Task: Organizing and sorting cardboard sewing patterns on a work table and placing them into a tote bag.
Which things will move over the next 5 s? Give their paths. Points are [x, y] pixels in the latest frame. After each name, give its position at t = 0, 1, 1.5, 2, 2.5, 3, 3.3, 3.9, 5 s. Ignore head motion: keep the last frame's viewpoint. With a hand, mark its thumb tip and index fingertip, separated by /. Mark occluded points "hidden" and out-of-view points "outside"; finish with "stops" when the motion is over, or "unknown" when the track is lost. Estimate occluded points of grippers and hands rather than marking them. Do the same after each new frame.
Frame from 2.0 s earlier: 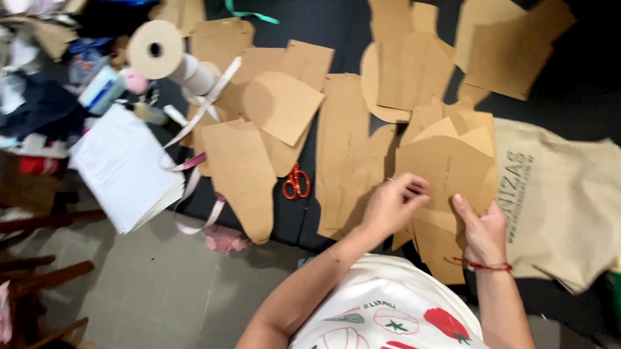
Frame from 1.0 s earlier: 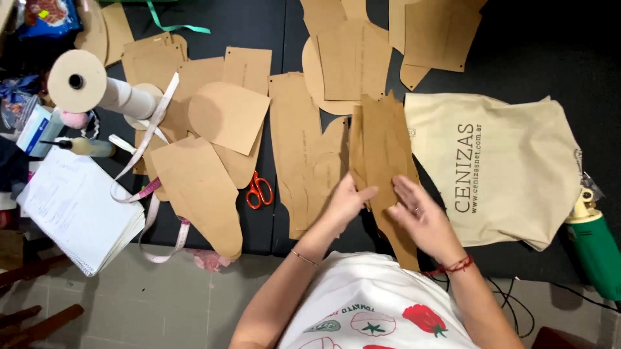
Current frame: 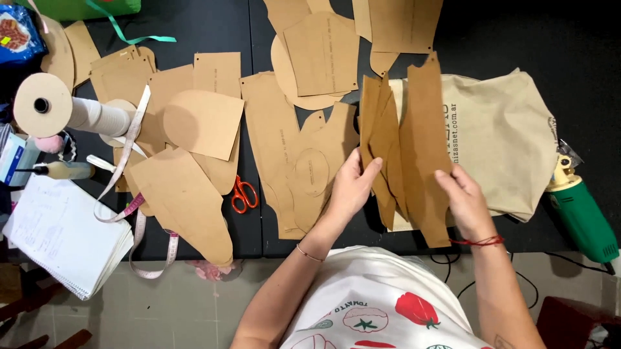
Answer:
stack of cardboard patterns: [408, 150] [435, 140] [445, 142] [441, 137] [442, 138] [456, 141] [455, 145] [453, 141] [410, 157]
small oval cardboard piece: hidden hidden hidden hidden hidden hidden hidden [400, 111] [239, 195]
left hand: [376, 160]/[373, 142] [401, 152]/[401, 137] [379, 160]/[374, 129] [420, 163]/[401, 128] [379, 156]/[377, 115] [384, 165]/[379, 119] [397, 167]/[381, 114] [367, 171]/[349, 125] [237, 198]/[234, 200]
right hand: [437, 171]/[439, 156] [444, 170]/[491, 135] [470, 172]/[457, 161] [412, 188]/[433, 154] [438, 176]/[448, 158] [470, 175]/[514, 145] [398, 193]/[431, 146] [429, 157]/[432, 132] [323, 190]/[314, 177]

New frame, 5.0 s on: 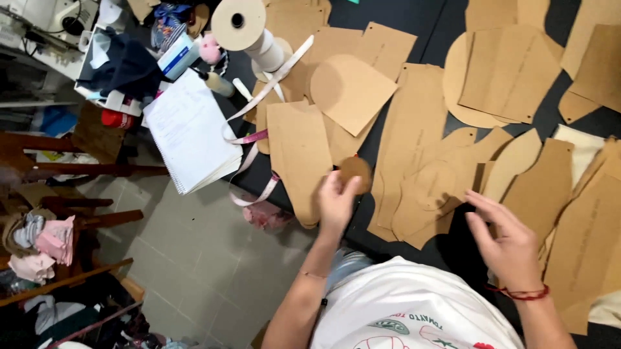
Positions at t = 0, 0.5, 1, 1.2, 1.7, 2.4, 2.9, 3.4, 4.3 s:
stack of cardboard patterns: [582, 233] [582, 233] [582, 233] [582, 233] [582, 233] outside outside outside outside
small oval cardboard piece: [355, 174] [299, 178] [231, 167] [279, 149] [306, 150] stops
tapered cardboard pattern: [300, 155] [302, 156] [247, 138] [284, 108] [300, 125] stops
left hand: [357, 178]/[350, 177] [297, 179]/[292, 182] [236, 168]/[217, 165] [277, 150]/[259, 146] [360, 171]/[359, 154] [445, 204]/[432, 162] [560, 245]/[563, 211] [529, 242]/[540, 222] [552, 281]/[579, 227]
right hand: [469, 217]/[465, 199] [462, 212]/[458, 195] [471, 211]/[465, 195] [476, 209]/[471, 195] [487, 230]/[522, 201] outside [584, 241]/[619, 234] [618, 261]/outside outside

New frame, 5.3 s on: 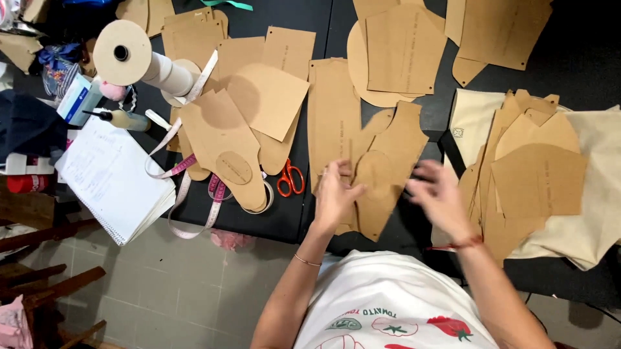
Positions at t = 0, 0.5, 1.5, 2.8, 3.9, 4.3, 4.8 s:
stack of cardboard patterns: [529, 174] [529, 174] [529, 174] [531, 181] [524, 173] [574, 169] [389, 174]
long narrow cardboard pattern: [334, 131] [334, 131] [341, 146] [334, 74] stops
cardboard bodice pattern: [388, 173] [433, 175] [501, 188] [501, 188] [465, 152] [344, 158] [332, 144]
left hand: [365, 189]/[349, 164] [354, 193]/[351, 175] [325, 166]/[316, 154] [444, 197]/[459, 184] [450, 184]/[434, 155] [337, 186]/[306, 166] [370, 190]/[345, 152]
right hand: [419, 183]/[429, 166] [451, 190]/[468, 168] [357, 183]/[370, 156] [540, 214]/[548, 213] [528, 194]/[572, 183] [588, 194]/[602, 190] [427, 183]/[428, 178]

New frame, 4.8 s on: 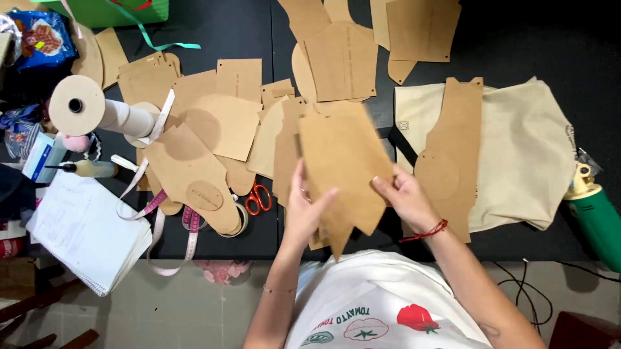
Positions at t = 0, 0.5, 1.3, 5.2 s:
stack of cardboard patterns: [342, 173] [300, 166] [278, 150] [278, 150]
long curved cardboard pattern: [450, 160] [451, 160] [330, 148] [282, 188]
left hand: [327, 191]/[300, 160] [353, 194]/[345, 171] [274, 169]/[268, 166] [278, 221]/[255, 204]
right hand: [379, 175]/[380, 170] [437, 185]/[484, 161] [330, 181]/[340, 176] unknown

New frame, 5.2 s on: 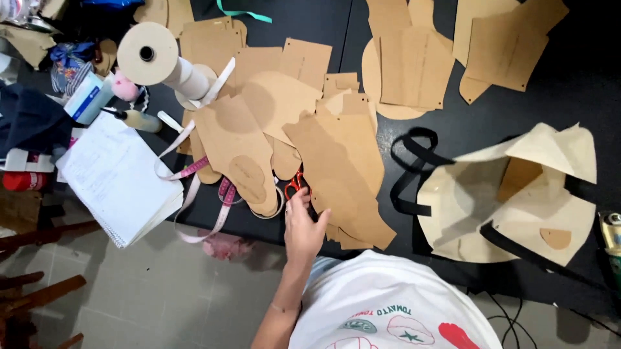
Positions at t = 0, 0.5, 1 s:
long curved cardboard pattern: [338, 179] [350, 171] [363, 158]
left hand: [328, 212]/[306, 190] [351, 199]/[325, 192] [353, 180]/[324, 169]

